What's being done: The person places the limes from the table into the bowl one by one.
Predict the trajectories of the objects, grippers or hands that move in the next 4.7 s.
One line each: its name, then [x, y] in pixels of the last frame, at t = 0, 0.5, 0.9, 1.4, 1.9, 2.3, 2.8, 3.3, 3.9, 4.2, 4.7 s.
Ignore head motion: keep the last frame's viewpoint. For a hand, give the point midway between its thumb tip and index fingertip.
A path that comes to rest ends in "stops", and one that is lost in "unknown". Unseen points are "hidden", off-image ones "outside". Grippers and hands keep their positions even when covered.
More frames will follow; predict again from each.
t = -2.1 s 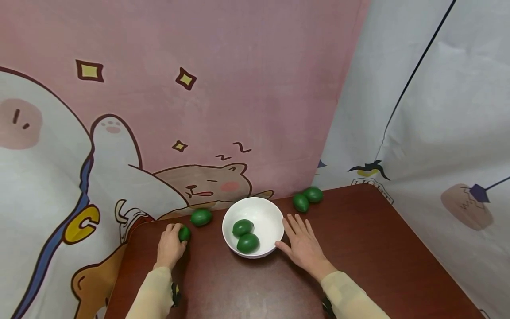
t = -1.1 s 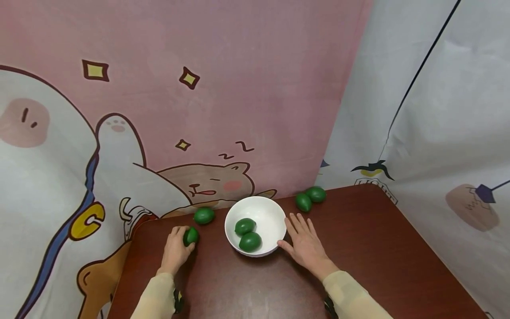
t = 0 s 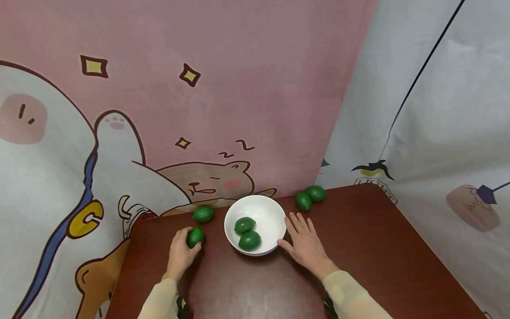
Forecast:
green lime: [195, 237] [199, 237] [202, 234] [208, 229] [214, 226] [220, 225] [229, 225] [238, 228] [247, 232] [251, 234] [257, 237]
left hand: [202, 236] [205, 235] [208, 233] [213, 229] [220, 226] [226, 226] [235, 227] [244, 228] [254, 232] [258, 235] [264, 238]

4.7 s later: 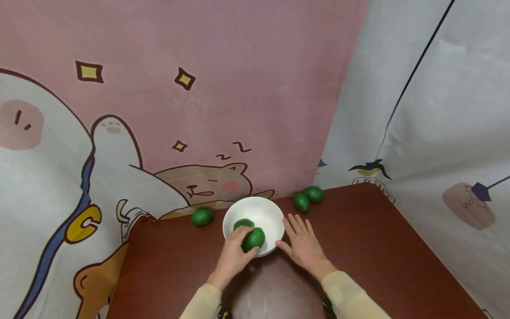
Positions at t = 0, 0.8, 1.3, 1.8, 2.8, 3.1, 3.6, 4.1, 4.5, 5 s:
left hand: [262, 239] [268, 241] [269, 241] [268, 242] [262, 240] [260, 240] [252, 235] [241, 232] [230, 231] [222, 228]

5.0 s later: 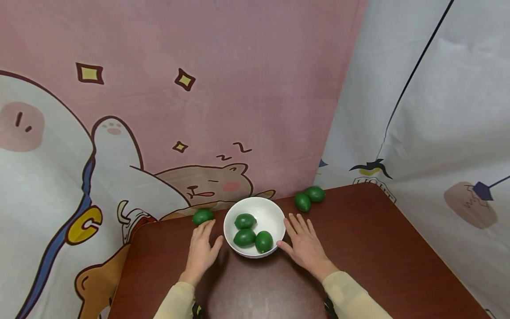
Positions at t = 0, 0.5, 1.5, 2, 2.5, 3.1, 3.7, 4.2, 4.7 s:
left hand: [223, 229] [218, 225] [210, 221] [209, 219] [208, 218] [208, 219] [212, 222] stops

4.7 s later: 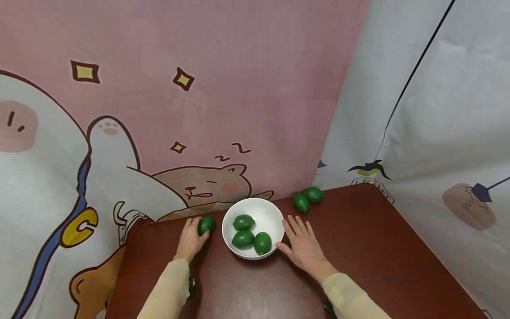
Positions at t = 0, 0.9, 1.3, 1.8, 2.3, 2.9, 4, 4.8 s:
green lime: [206, 226] [208, 229] [210, 230] [209, 229] [211, 225] [216, 223] [232, 222] [240, 224]
left hand: [210, 225] [214, 229] [215, 229] [214, 229] [215, 226] [221, 224] [237, 223] [246, 224]

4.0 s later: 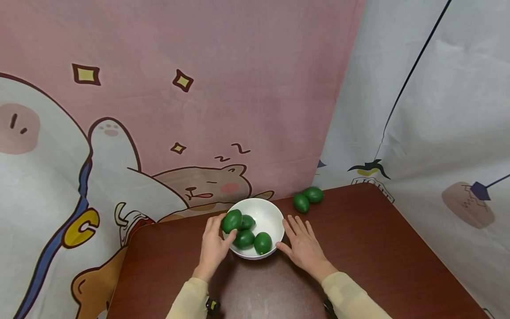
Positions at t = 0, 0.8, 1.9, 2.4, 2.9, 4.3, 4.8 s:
green lime: [232, 222] [240, 223] [251, 227] [255, 228] [256, 226] [261, 226] [263, 226]
left hand: [237, 223] [246, 224] [257, 227] [261, 227] [262, 227] [268, 223] [268, 223]

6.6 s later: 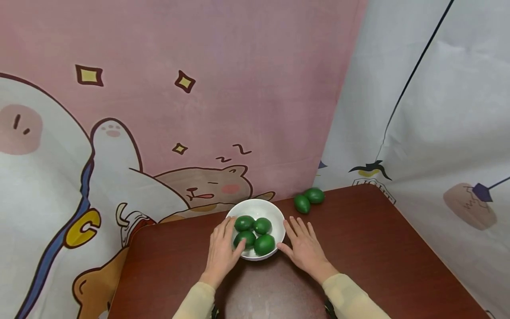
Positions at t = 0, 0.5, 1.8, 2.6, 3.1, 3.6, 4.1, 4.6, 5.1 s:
left hand: [245, 229] [237, 233] [234, 238] stops

